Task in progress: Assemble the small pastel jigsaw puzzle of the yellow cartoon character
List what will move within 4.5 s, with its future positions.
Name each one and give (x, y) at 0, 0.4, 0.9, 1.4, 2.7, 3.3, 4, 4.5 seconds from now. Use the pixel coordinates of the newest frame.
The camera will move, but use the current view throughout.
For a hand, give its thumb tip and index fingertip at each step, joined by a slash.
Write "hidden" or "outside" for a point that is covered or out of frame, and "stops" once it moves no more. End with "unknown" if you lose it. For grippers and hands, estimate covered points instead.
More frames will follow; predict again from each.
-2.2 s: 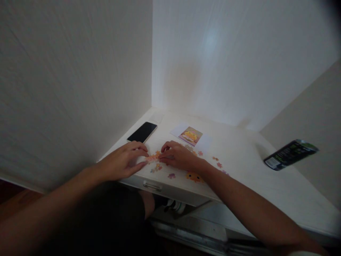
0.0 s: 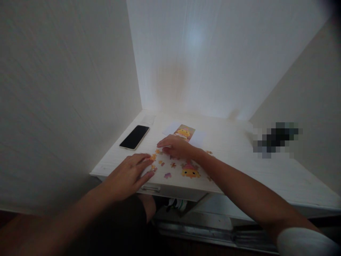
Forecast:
left hand: (153, 174)/(155, 162) (146, 174)/(152, 167) (145, 175)/(152, 166) (147, 176)/(153, 166) stops
right hand: (164, 149)/(158, 148) (163, 151)/(158, 154) (161, 151)/(157, 151) (157, 156)/(153, 159) (158, 156)/(153, 155) (157, 155)/(154, 154) (158, 153)/(156, 153) (158, 151)/(155, 152)

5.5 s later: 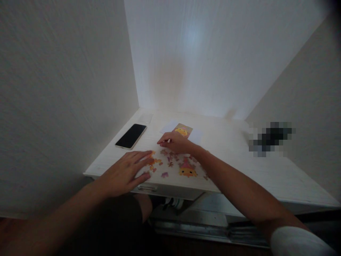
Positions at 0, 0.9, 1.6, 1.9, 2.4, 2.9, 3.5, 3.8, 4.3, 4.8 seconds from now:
small joined section of orange puzzle pieces: (153, 161) (148, 157) (146, 157) (147, 153) (144, 151) (144, 151) (146, 155) (148, 162) (157, 167) (157, 167)
purple puzzle piece: (165, 174) (165, 174) (165, 174) (165, 174) (165, 171) (168, 155) stops
left hand: (148, 176)/(155, 163) (146, 172)/(151, 159) (146, 168)/(148, 157) (147, 168)/(149, 158) (166, 174)/(165, 172) (171, 159)/(172, 157) (147, 167)/(149, 158) (147, 172)/(151, 167) (154, 175)/(157, 173) (153, 176)/(159, 171)
right hand: (161, 144)/(158, 145) (169, 153)/(168, 150) (157, 171)/(152, 172) (179, 140)/(177, 138) (208, 155)/(205, 146) (203, 155)/(197, 148) (178, 148)/(174, 143) (177, 141)/(174, 138) (179, 148)/(176, 146) (178, 150)/(176, 147)

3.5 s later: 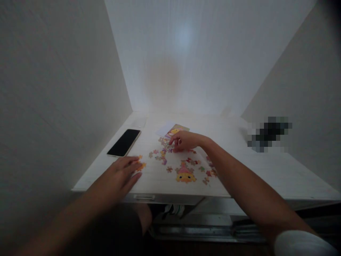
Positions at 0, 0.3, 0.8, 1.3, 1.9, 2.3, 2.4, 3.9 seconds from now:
small joined section of orange puzzle pieces: (140, 164) (142, 172) (151, 177) (152, 177) (152, 177) (152, 178) (152, 178) (150, 181)
orange puzzle piece: hidden (173, 147) (172, 149) (172, 151) (170, 152) (169, 153) (169, 154) (152, 173)
left hand: (142, 177)/(143, 166) (141, 183)/(146, 176) (148, 186)/(153, 183) (148, 186)/(154, 180) stops
right hand: (174, 152)/(170, 147) (173, 145)/(169, 141) (175, 152)/(172, 150) (175, 154)/(172, 151) (173, 155)/(170, 149) (173, 156)/(168, 153) (173, 157)/(168, 153) (155, 180)/(154, 175)

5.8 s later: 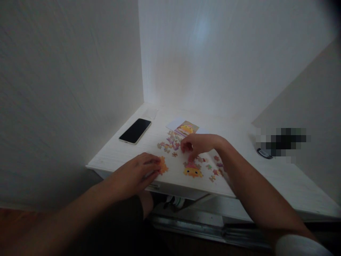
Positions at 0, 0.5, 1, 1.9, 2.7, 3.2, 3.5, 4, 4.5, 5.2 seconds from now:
joined puzzle section with yellow face and pink hat: (192, 169) (182, 164) (175, 160) (174, 157) (173, 157) (173, 157) (174, 160) stops
left hand: (158, 174)/(164, 169) (158, 174)/(164, 170) (163, 172)/(166, 169) (165, 168)/(169, 164) stops
right hand: (187, 162)/(183, 154) (182, 164)/(185, 157) (179, 170)/(172, 155) (176, 166)/(168, 155) (177, 165)/(167, 155) (176, 165)/(167, 155) (171, 158)/(168, 159) (169, 157)/(169, 159) (169, 157)/(171, 160) (169, 156)/(168, 157)

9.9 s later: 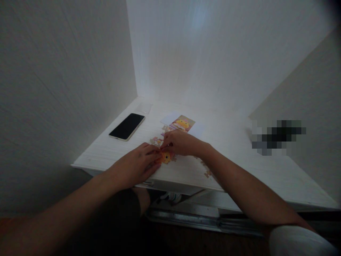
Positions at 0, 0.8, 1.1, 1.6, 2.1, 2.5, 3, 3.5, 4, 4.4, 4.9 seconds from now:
left hand: (160, 164)/(165, 159) (159, 164)/(165, 160) (159, 164)/(164, 160) (159, 164)/(163, 159) (160, 164)/(166, 158) (160, 163)/(166, 158) (160, 164)/(167, 157) (160, 163)/(166, 158) (161, 163)/(168, 157) (165, 164)/(169, 156) (168, 163)/(168, 152)
right hand: (165, 149)/(161, 151) (165, 152)/(160, 153) (168, 159)/(161, 155) (169, 162)/(164, 157) (170, 161)/(163, 159) (173, 164)/(165, 162) (176, 167)/(166, 166) (175, 161)/(169, 162) (173, 157)/(167, 156) (175, 153)/(168, 151) (175, 149)/(171, 143)

